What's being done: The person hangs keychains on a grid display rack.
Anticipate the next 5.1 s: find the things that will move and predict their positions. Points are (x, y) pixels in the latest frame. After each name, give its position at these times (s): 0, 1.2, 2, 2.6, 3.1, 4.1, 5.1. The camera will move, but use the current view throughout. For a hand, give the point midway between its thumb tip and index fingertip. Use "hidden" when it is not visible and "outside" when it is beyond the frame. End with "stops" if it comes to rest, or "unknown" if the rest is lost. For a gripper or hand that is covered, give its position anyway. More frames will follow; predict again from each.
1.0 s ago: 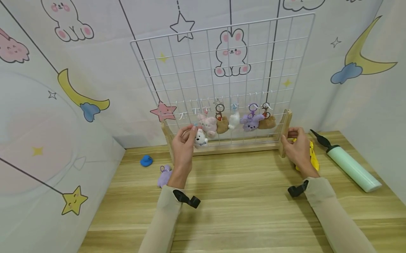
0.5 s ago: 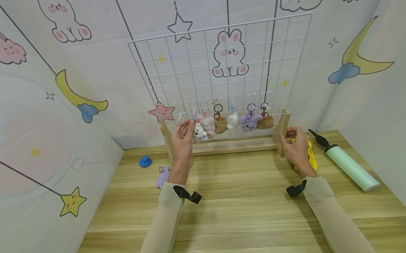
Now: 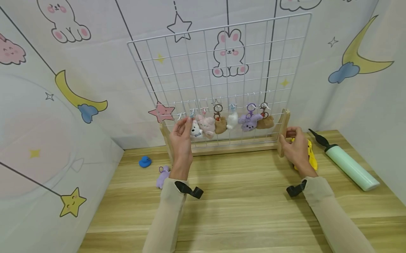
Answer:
purple plush keychain: (163, 179) (163, 179) (166, 178) (168, 183) (174, 186) (171, 176) (172, 148)
left hand: (187, 118) (175, 152) (161, 168) (163, 175) (168, 177) (165, 162) (168, 132)

